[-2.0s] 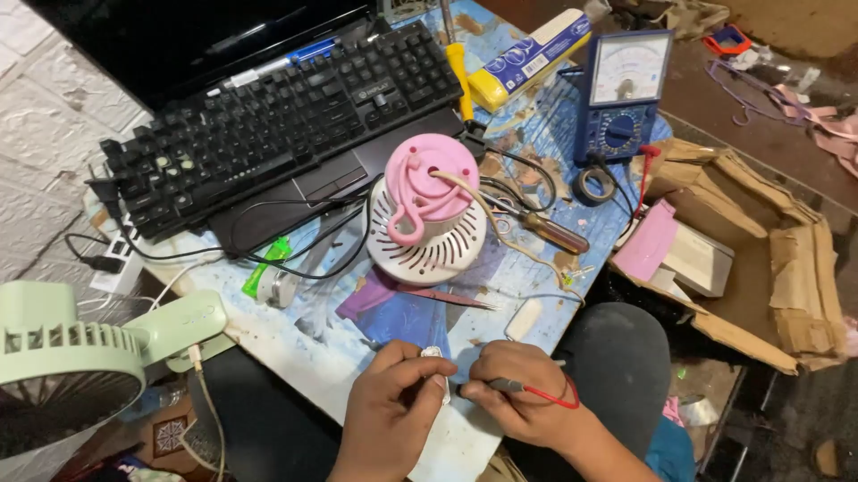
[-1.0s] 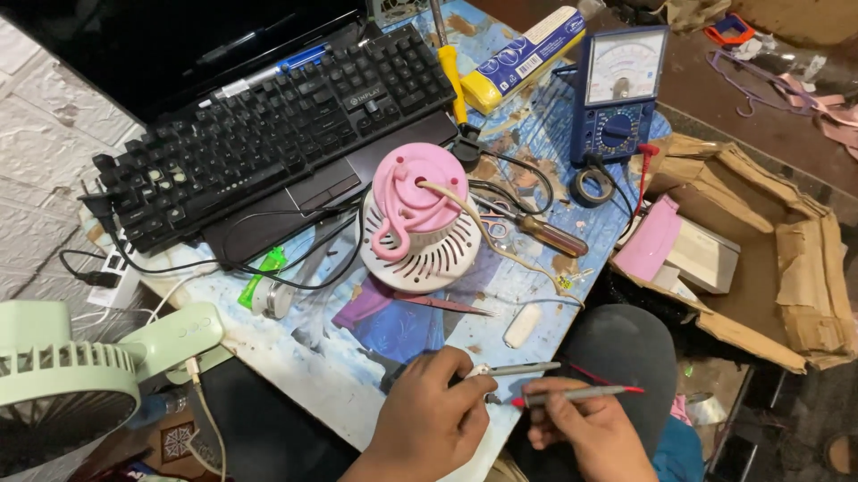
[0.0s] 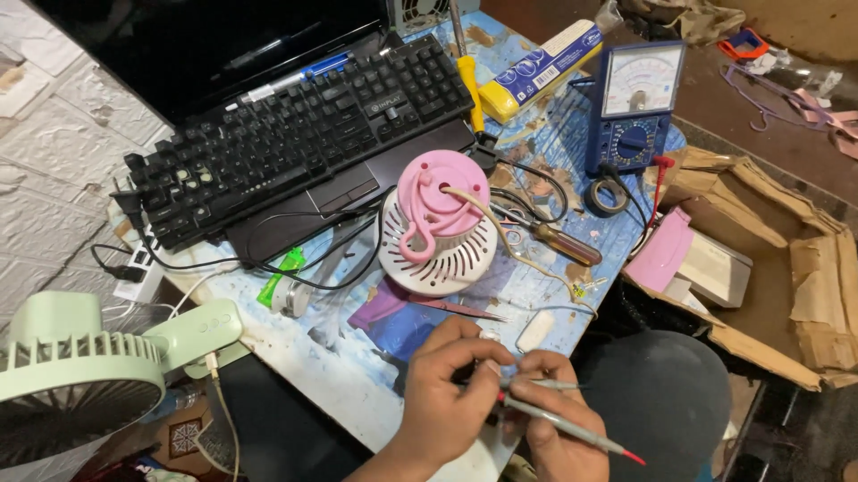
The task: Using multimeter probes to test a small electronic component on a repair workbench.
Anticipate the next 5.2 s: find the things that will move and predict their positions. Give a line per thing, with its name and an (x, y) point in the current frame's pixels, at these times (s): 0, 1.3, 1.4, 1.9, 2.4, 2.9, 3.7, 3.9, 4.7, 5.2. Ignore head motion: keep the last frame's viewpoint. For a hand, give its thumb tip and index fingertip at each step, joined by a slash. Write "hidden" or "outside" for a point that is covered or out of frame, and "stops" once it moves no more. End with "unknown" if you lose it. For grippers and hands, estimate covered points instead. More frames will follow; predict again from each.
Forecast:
red-tipped multimeter probe: (566, 426) (487, 407) (487, 406) (487, 401) (484, 408) (472, 409) (462, 407) stops
black-tipped multimeter probe: (543, 384) (473, 360) (473, 359) (476, 358) (473, 365) (475, 372) (472, 376) stops
left hand: (490, 364)/(509, 362) (403, 343)/(417, 316) (404, 344)/(416, 316) (408, 342)/(418, 318) (415, 340)/(425, 320) (414, 339)/(423, 316) (413, 334)/(417, 310) (413, 331)/(413, 306) (414, 332)/(411, 306) (415, 339)/(414, 309)
right hand: (539, 410)/(509, 384) (450, 402)/(445, 378) (452, 403)/(446, 378) (452, 397)/(446, 371) (444, 398)/(440, 376) (432, 391)/(427, 360) (444, 383)/(421, 367) (435, 389)/(420, 364) (438, 389)/(426, 372) (444, 383)/(428, 376)

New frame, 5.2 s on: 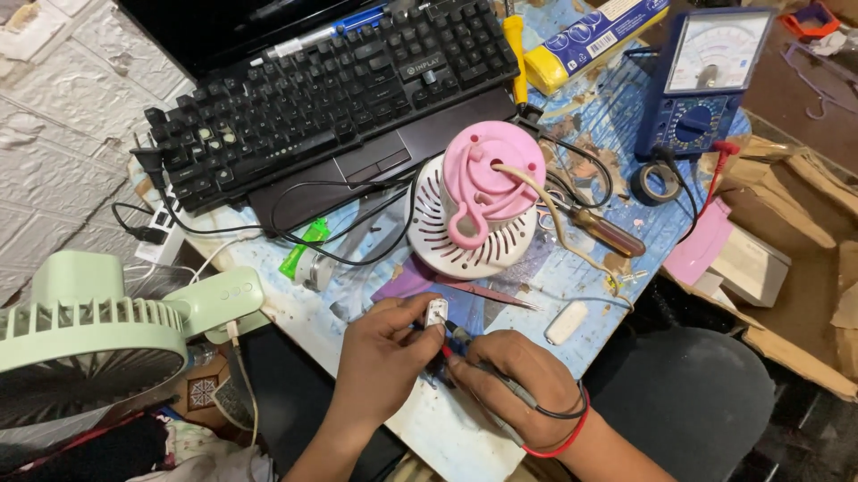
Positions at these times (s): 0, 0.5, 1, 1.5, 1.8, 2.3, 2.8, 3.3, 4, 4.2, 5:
left hand: (438, 327)/(437, 295) (436, 327)/(437, 299) (437, 328)/(441, 304) (436, 327)/(435, 298) (434, 329)/(438, 296) (433, 331)/(438, 307) (435, 335)/(441, 304) (431, 335)/(441, 315) (436, 333)/(444, 312) (435, 334)/(442, 309) (434, 335)/(446, 319)

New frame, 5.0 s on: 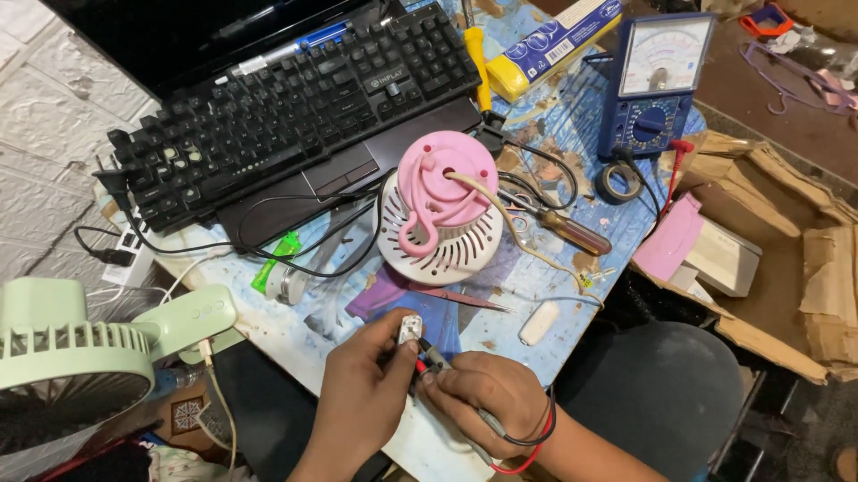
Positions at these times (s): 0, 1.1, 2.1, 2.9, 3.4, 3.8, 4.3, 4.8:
small white inline switch: (410, 331) (415, 334) (414, 337) (405, 339) (406, 350) (416, 359) (417, 353) (417, 348)
red-tipped multimeter probe: (456, 419) (504, 370) (572, 346) (549, 332) (529, 319) stops
black-tipped multimeter probe: (464, 394) (507, 329) (517, 352) (517, 352) hidden hidden hidden hidden
pink tweezers: (461, 299) (461, 299) (461, 299) (439, 292) (518, 381) (500, 379) (499, 394) (500, 394)
left hand: (409, 343)/(421, 326) (405, 329)/(421, 296) (428, 341)/(428, 298) (415, 350)/(416, 299) (412, 367)/(413, 316) (422, 373)/(425, 327) (426, 367)/(429, 321) (427, 362)/(428, 317)
right hand: (440, 394)/(440, 380) (464, 361)/(470, 344) (573, 343)/(541, 326) (481, 311)/(471, 279) (474, 377)/(493, 374) (459, 375)/(472, 360) (454, 380)/(469, 374) (462, 381)/(476, 374)

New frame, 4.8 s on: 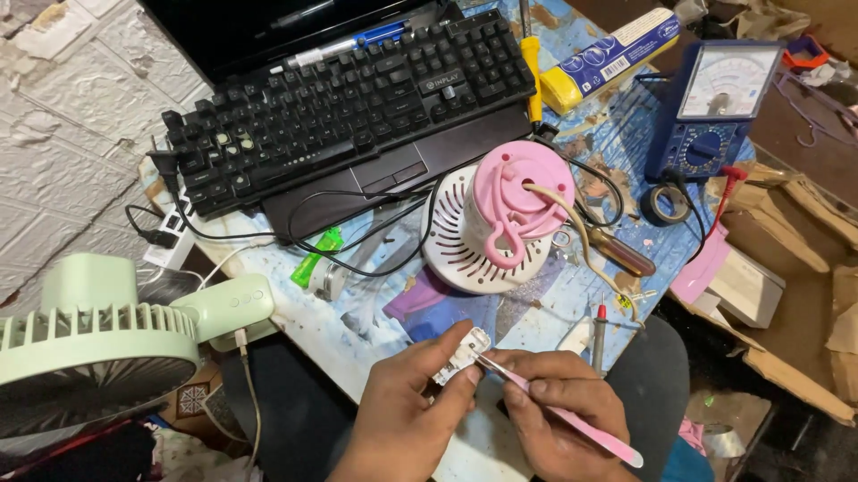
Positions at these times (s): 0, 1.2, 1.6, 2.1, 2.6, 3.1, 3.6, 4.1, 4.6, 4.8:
small white inline switch: (461, 356) (472, 359) (478, 359) (487, 358) (479, 354) (485, 357) (488, 356) (485, 359) stops
pink tweezers: (563, 412) (575, 419) (569, 424) (559, 423) (579, 417) (564, 416) (588, 396) (571, 390) (545, 377) (550, 386)
left hand: (473, 371)/(472, 325) (483, 372)/(477, 318) (486, 379)/(485, 322) (491, 377)/(494, 323) (488, 371)/(483, 331) (494, 373)/(494, 335) (494, 376)/(494, 334) (489, 378)/(492, 336) (488, 386)/(489, 336) (491, 387)/(492, 332)
right hand: (515, 395)/(534, 389) (528, 400)/(550, 397) (515, 403)/(539, 390) (518, 419)/(541, 397) (537, 401)/(558, 394) (513, 401)/(539, 387) (545, 388)/(568, 383) (547, 389)/(537, 362) (511, 373)/(511, 373) (513, 381)/(516, 381)

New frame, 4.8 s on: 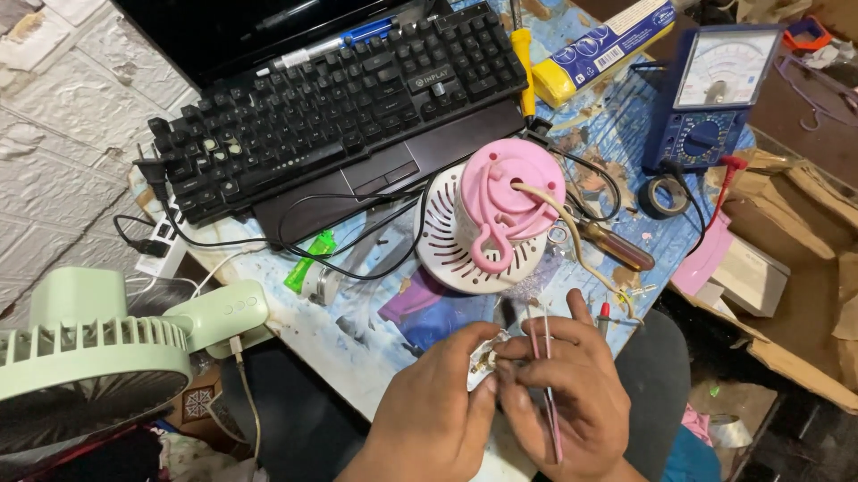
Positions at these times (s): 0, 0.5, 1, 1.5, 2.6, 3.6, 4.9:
small white inline switch: (484, 360) (478, 367) (474, 376) (472, 386) (483, 379) (492, 364) (487, 368)
pink tweezers: (547, 384) (584, 354) (541, 372) (547, 397) (592, 397) (585, 409) (524, 408)
tiny metal switch contact: (501, 345) (536, 327) (513, 352) (486, 382) (520, 373) hidden (501, 403)
left hand: (491, 384)/(490, 328) (486, 385)/(483, 342) (480, 395)/(472, 348) (487, 402)/(481, 347) (486, 394)/(490, 366) (500, 398)/(495, 394) (483, 398)/(489, 402)
right hand: (512, 378)/(515, 378) (548, 344)/(554, 347) (517, 380)/(516, 368) (499, 394)/(509, 391) (548, 400)/(574, 387) (538, 436)/(561, 417) (534, 411)/(516, 382)

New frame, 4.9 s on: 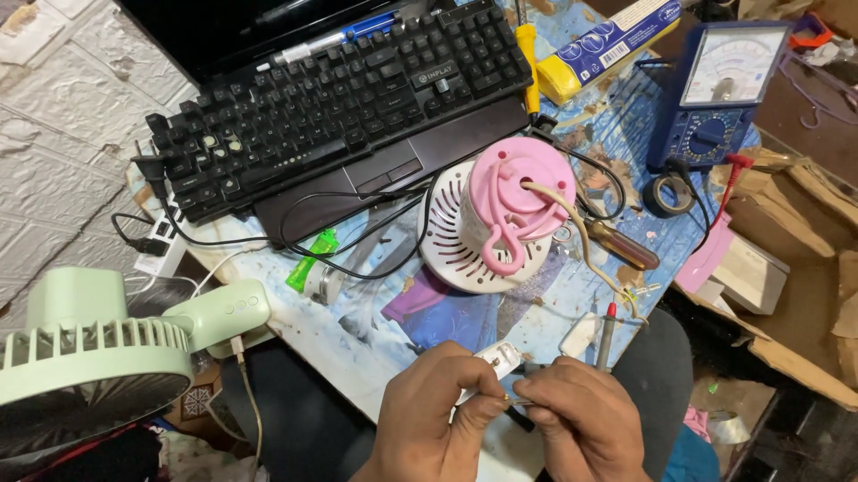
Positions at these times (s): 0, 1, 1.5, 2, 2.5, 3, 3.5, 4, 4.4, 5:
small white inline switch: (493, 364) (497, 361) (486, 350) (498, 356) (492, 352) (484, 337) (489, 342) (484, 338) (486, 340) (495, 340)
pink tweezers: (530, 404) (518, 397) (552, 377) (548, 374) (550, 365) (534, 364) (530, 373) (516, 372) stops
tiny metal switch contact: (508, 399) (504, 395) (509, 384) (518, 386) hidden hidden hidden (508, 368) (512, 365) (518, 366)
left hand: (491, 394)/(495, 398) (487, 384)/(496, 392) (495, 383)/(490, 384) (508, 385)/(509, 379) (505, 381)/(514, 365) (495, 364)/(499, 364) (500, 370)/(501, 370) (495, 369)/(497, 366) (497, 368)/(498, 368) (506, 369)/(509, 368)
right hand: (539, 407)/(521, 378) (537, 400)/(511, 382) (531, 384)/(529, 368) (528, 381)/(525, 383) (528, 376)/(522, 382) (519, 368)/(508, 364) (511, 369)/(501, 359) (527, 379)/(511, 371) (531, 381)/(511, 372) (536, 377)/(515, 382)

